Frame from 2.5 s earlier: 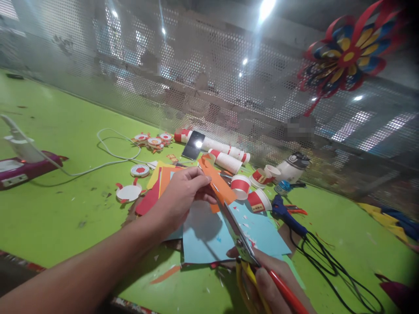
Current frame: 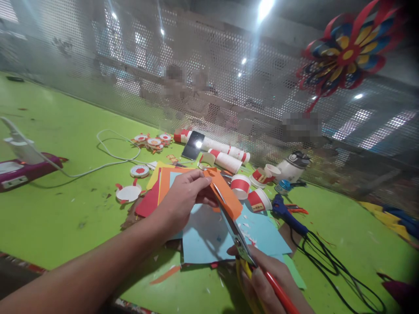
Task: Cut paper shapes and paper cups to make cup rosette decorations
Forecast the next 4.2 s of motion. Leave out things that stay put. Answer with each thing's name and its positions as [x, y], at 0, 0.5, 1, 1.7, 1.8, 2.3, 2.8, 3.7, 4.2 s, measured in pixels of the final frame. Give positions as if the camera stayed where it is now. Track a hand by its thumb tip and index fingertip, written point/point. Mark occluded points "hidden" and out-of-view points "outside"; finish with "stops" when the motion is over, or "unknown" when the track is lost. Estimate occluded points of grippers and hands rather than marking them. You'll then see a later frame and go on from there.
orange paper sheet: [225, 192] [224, 193] [228, 190] [256, 186] [254, 186] [248, 188] [248, 190] [236, 195] [247, 193]
left hand: [214, 180]/[218, 186] [213, 179]/[217, 186] [215, 182]/[216, 190] [221, 182]/[215, 186] [221, 182]/[215, 186] [222, 184]/[214, 189] [222, 185]/[215, 191] [225, 194]/[217, 197] [226, 196]/[219, 197]

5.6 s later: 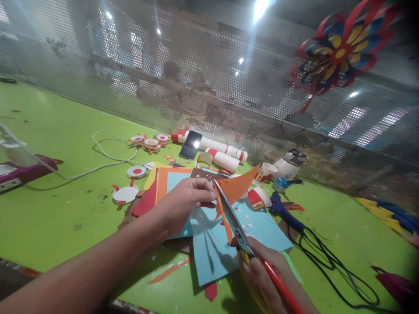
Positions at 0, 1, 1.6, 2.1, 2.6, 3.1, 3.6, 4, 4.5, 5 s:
scissors with red and yellow handles: [247, 250] [247, 250] [248, 250] [248, 251] [257, 243] [257, 243] [242, 214] [248, 217] stops
orange paper sheet: [237, 190] [241, 197] [247, 200] [246, 220] [241, 263] [241, 263] [241, 263] [247, 257] [269, 246] hidden
narrow orange paper strip: hidden hidden hidden hidden [213, 197] [210, 217] [212, 209] hidden hidden hidden
stack of colored paper sheets: [208, 225] [208, 225] [208, 225] [208, 225] [208, 225] [208, 225] [208, 225] [208, 225] [211, 221] [215, 211]
left hand: [222, 197]/[216, 198] [221, 198]/[217, 198] [219, 198]/[217, 197] [220, 197]/[216, 198] [210, 189]/[207, 190] [215, 201]/[211, 198] [217, 213]/[217, 203] [198, 214]/[210, 208] [194, 257]/[203, 242] [199, 231]/[196, 230]
right hand: [246, 257]/[231, 246] [247, 258]/[230, 246] [248, 259]/[231, 244] [246, 256]/[232, 249] [252, 228]/[243, 247] [236, 226]/[244, 237] [242, 216]/[235, 202] [260, 280]/[247, 244] [293, 265]/[275, 258] unknown

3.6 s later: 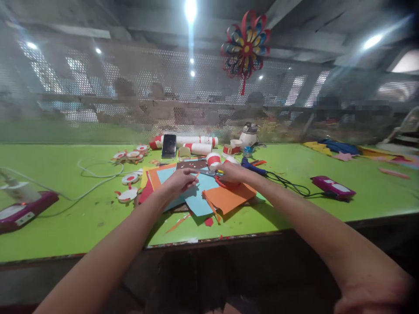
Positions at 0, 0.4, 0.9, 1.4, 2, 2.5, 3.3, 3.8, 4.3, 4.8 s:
orange paper sheet: [229, 198] [226, 196] [235, 182] [312, 165] [209, 206] [208, 216] stops
narrow orange paper strip: [196, 178] hidden hidden hidden hidden hidden [200, 181] [203, 179] [203, 180] [206, 183]
stack of colored paper sheets: [195, 190] [195, 190] [198, 186] [199, 180] [200, 179] [202, 185] [202, 194] stops
left hand: [200, 179]/[199, 174] [187, 183]/[194, 177] [193, 209]/[197, 201] [192, 194]/[191, 196] [191, 190]/[191, 191] [198, 196]/[200, 189] [198, 165]/[203, 167] [202, 166]/[205, 169] [201, 165]/[202, 169] [204, 167]/[204, 172]
right hand: [221, 179]/[215, 172] [236, 203]/[224, 188] [249, 185]/[242, 189] [320, 194]/[312, 180] [204, 217]/[201, 217] [233, 191]/[229, 190] [218, 173]/[219, 175] [206, 187]/[208, 193] [207, 180]/[207, 188] [209, 189]/[209, 195]

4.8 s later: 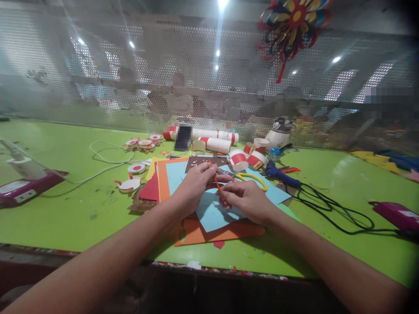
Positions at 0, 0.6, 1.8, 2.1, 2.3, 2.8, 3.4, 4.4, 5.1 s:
narrow orange paper strip: [219, 188] [220, 186] [233, 181] [232, 174] [232, 178] [234, 180] [234, 182] [238, 172] [231, 196]
left hand: [220, 167]/[219, 174] [217, 165]/[216, 162] [225, 190]/[221, 195] [226, 185]/[223, 189] [230, 187]/[226, 192] [227, 192]/[226, 197] [222, 176]/[224, 175] [237, 181]/[229, 185] [238, 189]/[242, 198]
right hand: [222, 196]/[222, 205] [222, 190]/[228, 198] [246, 171]/[248, 176] [249, 159]/[243, 174] [236, 173]/[238, 180] [245, 168]/[248, 173] [244, 169]/[248, 177] [240, 176]/[236, 176] [240, 174]/[239, 188]

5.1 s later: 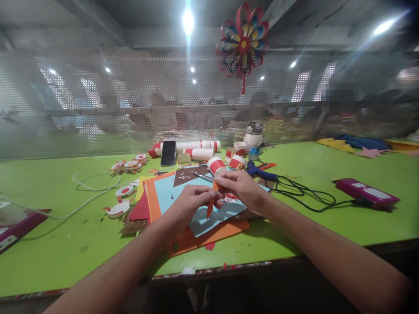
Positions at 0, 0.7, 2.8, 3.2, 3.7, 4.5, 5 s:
narrow orange paper strip: [212, 200] [214, 199] [215, 202] [218, 203] [220, 197] [213, 201] [208, 191]
small patterned orange paper cutout: hidden hidden hidden [146, 156] hidden hidden [214, 194]
right hand: [216, 179]/[218, 191] [215, 181]/[216, 187] [211, 185]/[217, 194] [213, 184]/[219, 192] [217, 179]/[220, 183] [213, 183]/[213, 188] [224, 166]/[223, 173]

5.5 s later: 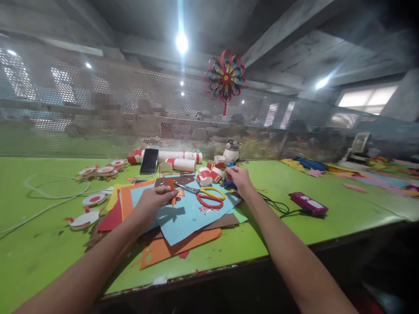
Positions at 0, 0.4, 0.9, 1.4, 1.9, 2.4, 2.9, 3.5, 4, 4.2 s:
narrow orange paper strip: [174, 192] [179, 195] [181, 196] [182, 198] [182, 199] [183, 201] [179, 196] stops
small patterned orange paper cutout: [180, 194] [187, 197] [190, 197] [190, 198] [189, 199] [190, 205] [190, 192] [190, 194] stops
left hand: [182, 192]/[179, 196] [188, 197]/[184, 199] [186, 194]/[187, 198] [188, 198]/[187, 201] [189, 201]/[186, 202] [190, 202]/[186, 207] [185, 195]/[181, 199] stops
right hand: [225, 166]/[224, 169] [192, 189]/[194, 197] [192, 192]/[196, 198] [191, 194]/[195, 201] [191, 197]/[194, 202] [191, 203]/[195, 206] [192, 193]/[196, 196] [194, 189]/[196, 195] [192, 194]/[195, 199] [191, 194]/[195, 198]

